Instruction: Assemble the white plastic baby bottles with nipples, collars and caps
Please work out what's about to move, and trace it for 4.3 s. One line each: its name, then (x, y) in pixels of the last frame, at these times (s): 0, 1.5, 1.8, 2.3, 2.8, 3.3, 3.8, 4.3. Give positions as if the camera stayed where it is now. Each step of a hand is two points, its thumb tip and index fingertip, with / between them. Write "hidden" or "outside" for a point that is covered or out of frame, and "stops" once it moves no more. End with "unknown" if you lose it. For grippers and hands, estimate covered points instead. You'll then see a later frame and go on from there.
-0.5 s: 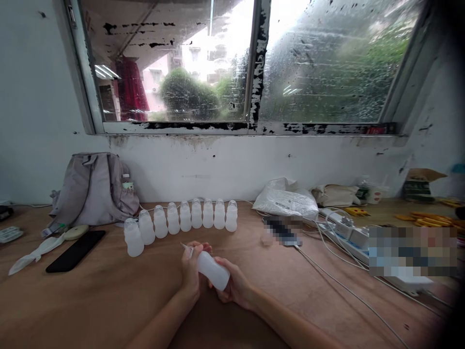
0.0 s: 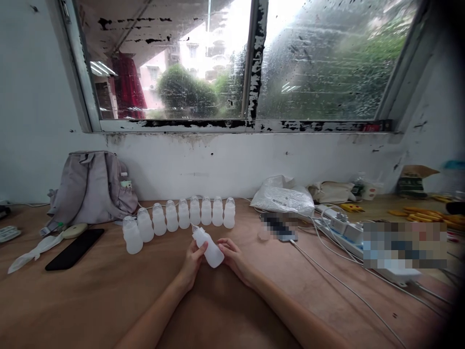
white baby bottle with nipple and collar: (209, 247) (209, 247) (210, 248) (211, 251) (212, 252) (217, 264) stops
clear plastic bottle cap: (264, 233) (231, 235) (228, 238) (227, 243) (227, 246) (233, 260) (233, 262) (233, 264)
left hand: (207, 242)/(209, 238) (213, 255)/(209, 243) (214, 254)/(211, 245) (215, 258)/(213, 245) (216, 259)/(215, 246) (220, 265)/(221, 257) (221, 266)/(222, 260) (222, 267)/(225, 264)
right hand: (221, 245)/(220, 244) (236, 232)/(237, 234) (234, 236)/(232, 230) (231, 235)/(234, 243) (231, 236)/(238, 247) (231, 245)/(236, 260) (233, 248)/(237, 262) (232, 250)/(236, 265)

